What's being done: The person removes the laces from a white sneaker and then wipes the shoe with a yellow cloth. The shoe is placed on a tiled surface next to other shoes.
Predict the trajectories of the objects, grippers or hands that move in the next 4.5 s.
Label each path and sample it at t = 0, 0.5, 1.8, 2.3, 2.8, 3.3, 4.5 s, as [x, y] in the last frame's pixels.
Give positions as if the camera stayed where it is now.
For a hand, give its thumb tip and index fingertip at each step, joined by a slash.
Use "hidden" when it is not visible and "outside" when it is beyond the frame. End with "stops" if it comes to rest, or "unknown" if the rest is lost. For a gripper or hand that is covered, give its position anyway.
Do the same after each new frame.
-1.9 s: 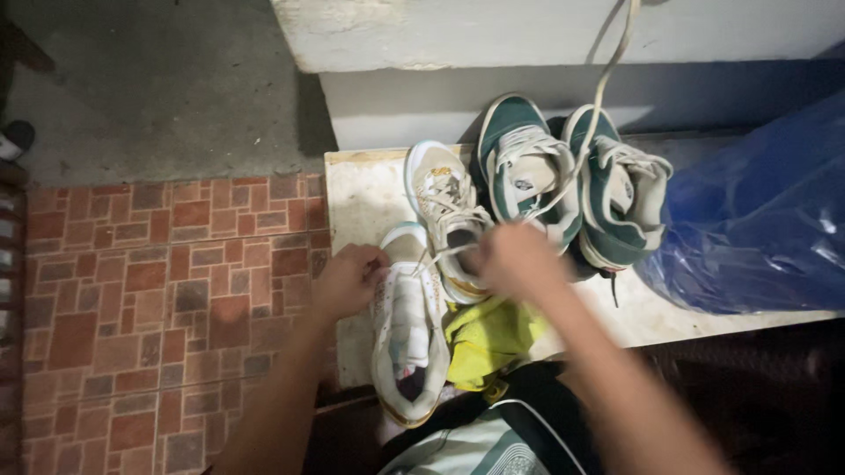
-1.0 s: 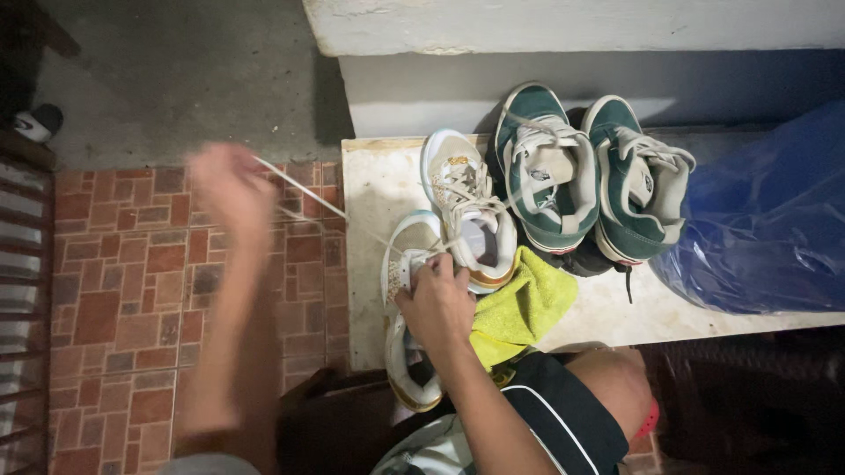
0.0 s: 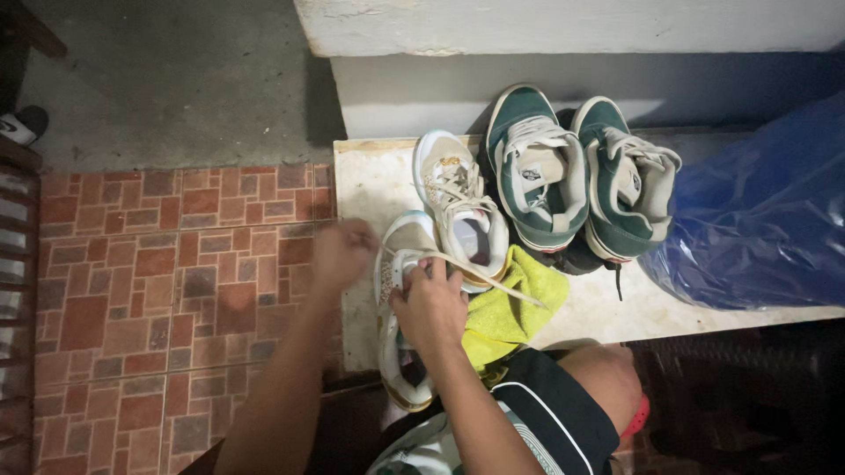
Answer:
off-white shoelace: [416, 253] [201, 172] [323, 225] [377, 157] [456, 56] [381, 176] [371, 173]
left hand: [370, 242]/[371, 236] [112, 156]/[117, 151] [338, 236]/[348, 245] unknown
right hand: [393, 298]/[408, 286] [392, 296]/[403, 290] [387, 298]/[400, 291] [447, 299]/[450, 296] [470, 304]/[472, 304] [464, 308]/[469, 308] [483, 302]/[533, 279]

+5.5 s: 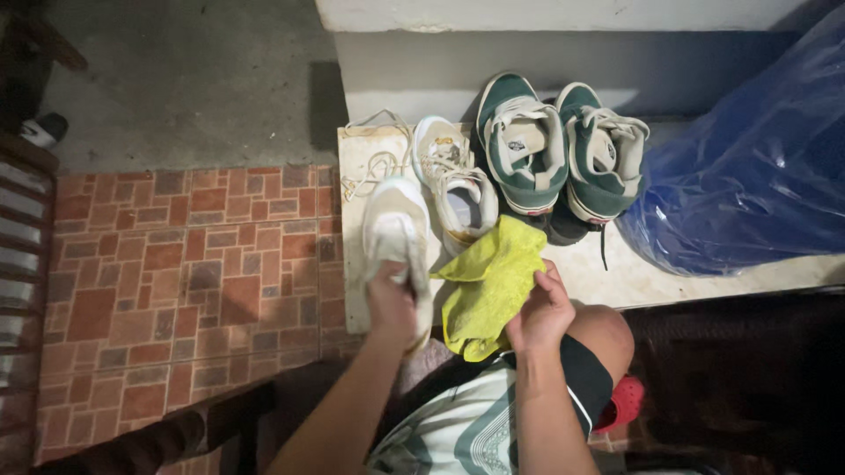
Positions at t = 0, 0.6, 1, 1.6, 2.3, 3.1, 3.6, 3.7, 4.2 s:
white sneaker with gold swoosh: [397, 257] [387, 207] [376, 194] [373, 217] [375, 228] [380, 239] stops
yellow cloth: [491, 284] [416, 237] [388, 204] [390, 227] [396, 228] [391, 215] [384, 199] [386, 216] [378, 203]
left hand: [397, 258]/[404, 253] [368, 234]/[385, 235] [369, 222]/[378, 221] [367, 239]/[370, 229] [381, 240]/[377, 220] [395, 276]/[400, 271] [392, 271]/[402, 261] [394, 272]/[404, 263] [389, 279]/[394, 278]
right hand: [542, 274]/[531, 258] [376, 269]/[383, 229] [375, 223]/[377, 200] [376, 238]/[399, 202] [392, 211]/[412, 186] [387, 200]/[398, 177] [389, 214]/[399, 195] [388, 193]/[399, 171] [400, 266]/[399, 241]

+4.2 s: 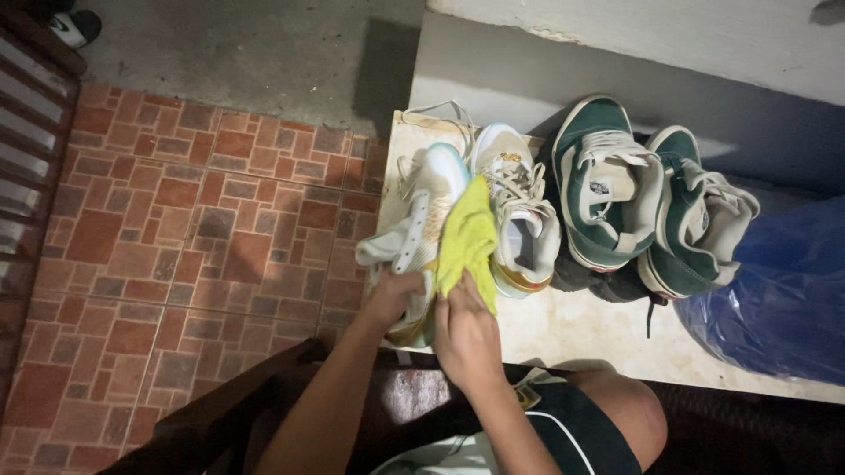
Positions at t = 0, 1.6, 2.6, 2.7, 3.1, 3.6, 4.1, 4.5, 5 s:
white sneaker with gold swoosh: [425, 240] [433, 241] [440, 225] [431, 233] [430, 223] [443, 232] [431, 228] [427, 264] [435, 272]
yellow cloth: [467, 244] [564, 254] [487, 307] [497, 288] [493, 294] [502, 289] [484, 314] [495, 269] [490, 245]
left hand: [418, 284]/[424, 285] [422, 280]/[427, 281] [413, 242]/[445, 251] [421, 244]/[447, 249] [410, 240]/[447, 249] [445, 245]/[461, 255] [421, 274]/[433, 272] [438, 299]/[444, 292] [448, 313]/[450, 283]
right hand: [446, 290]/[450, 259] [535, 329]/[528, 308] [425, 316]/[448, 268] [440, 261]/[458, 220] [434, 283]/[441, 252] [449, 248]/[479, 216] [435, 327]/[447, 287] [466, 243]/[481, 214] [468, 247]/[481, 218]

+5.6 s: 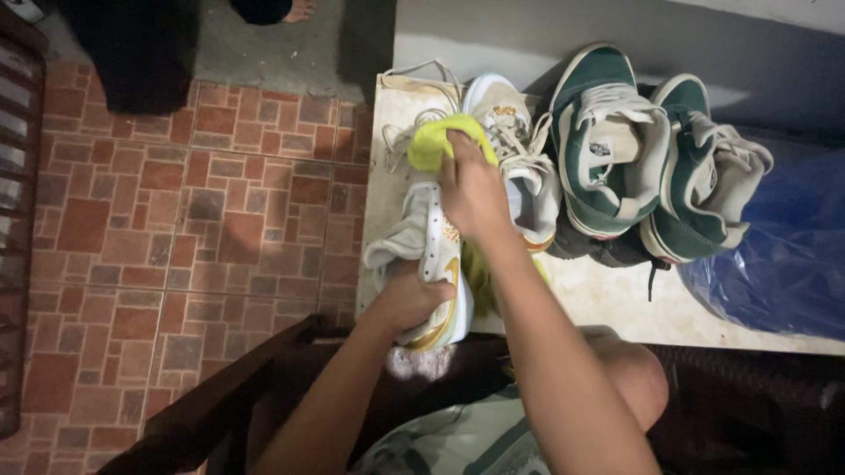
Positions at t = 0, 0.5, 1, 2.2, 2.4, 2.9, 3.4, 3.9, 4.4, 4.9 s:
yellow cloth: [465, 178] [463, 195] [463, 187] [502, 204] [498, 212] [493, 192] [484, 195] [487, 184] [486, 214] [501, 186]
left hand: [451, 290]/[448, 253] [447, 287]/[454, 262] [452, 288]/[459, 267] [444, 291]/[451, 268] [444, 291]/[451, 263] [438, 297]/[437, 254] [441, 294]/[447, 259] [445, 288]/[440, 253] [451, 300]/[455, 299] [461, 297]/[457, 294]
right hand: [448, 163]/[453, 134] [445, 206]/[454, 173] [459, 218]/[465, 188] [448, 174]/[461, 146] [450, 226]/[465, 196] [427, 176]/[440, 145] [442, 224]/[454, 189] [425, 177]/[434, 140] [447, 252]/[452, 210] [440, 187]/[452, 157]

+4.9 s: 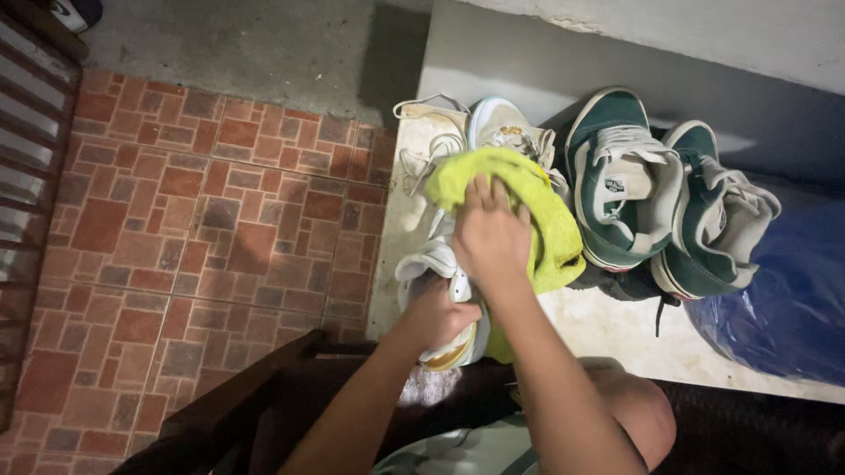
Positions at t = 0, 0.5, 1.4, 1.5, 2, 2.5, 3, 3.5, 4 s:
white sneaker with gold swoosh: [445, 269] [447, 269] [441, 270] [440, 270] [444, 288] [440, 301] [459, 302] [476, 305] [459, 298]
yellow cloth: [518, 214] [519, 211] [715, 322] [660, 313] [527, 260] [521, 262] [542, 231] [568, 253] [521, 244]
left hand: [471, 318]/[468, 315] [478, 314]/[474, 289] [492, 298]/[462, 274] [460, 265]/[460, 268] [462, 334]/[465, 338] [482, 365]/[490, 362] [477, 372]/[485, 372] [473, 379]/[479, 376] [465, 363]/[471, 358]
right hand: [460, 211]/[472, 183] [462, 201]/[474, 166] [816, 345]/[772, 299] [733, 323]/[713, 289] [506, 269]/[506, 259] [475, 267]/[494, 232] [512, 210]/[528, 198] [586, 220]/[576, 206] [514, 229]/[541, 200]

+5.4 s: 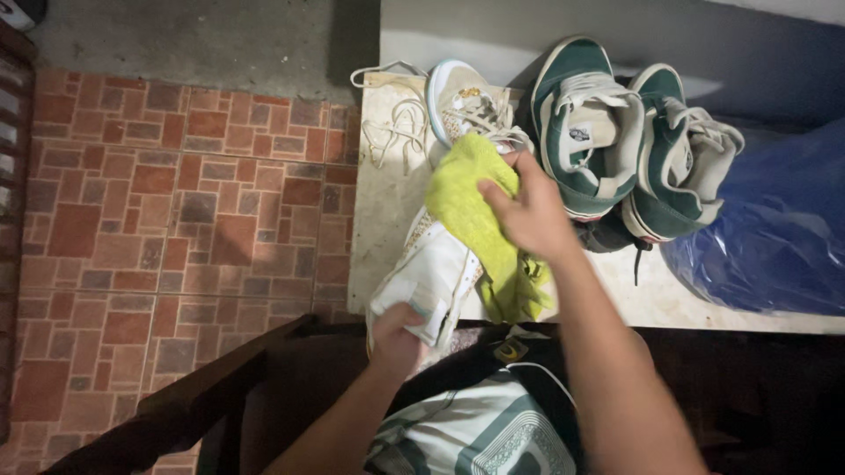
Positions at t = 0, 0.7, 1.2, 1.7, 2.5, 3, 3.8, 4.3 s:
white sneaker with gold swoosh: [433, 268] [435, 269] [438, 261] [433, 264] [407, 243] [398, 271] stops
yellow cloth: [486, 222] [490, 230] [546, 201] [510, 208] [566, 242] [495, 228] [456, 217] [542, 192]
left hand: [421, 318]/[419, 320] [418, 322]/[421, 314] [413, 317]/[424, 290] [421, 313]/[423, 315] [454, 305]/[435, 263] [446, 306]/[445, 297] [439, 300]/[434, 285] [438, 303]/[431, 288]
right hand: [480, 190]/[494, 172] [498, 204]/[505, 175] [634, 140]/[595, 124] [479, 232]/[487, 207] [634, 235]/[605, 209] [460, 216]/[476, 186] [477, 194]/[469, 173] [536, 154]/[552, 145]

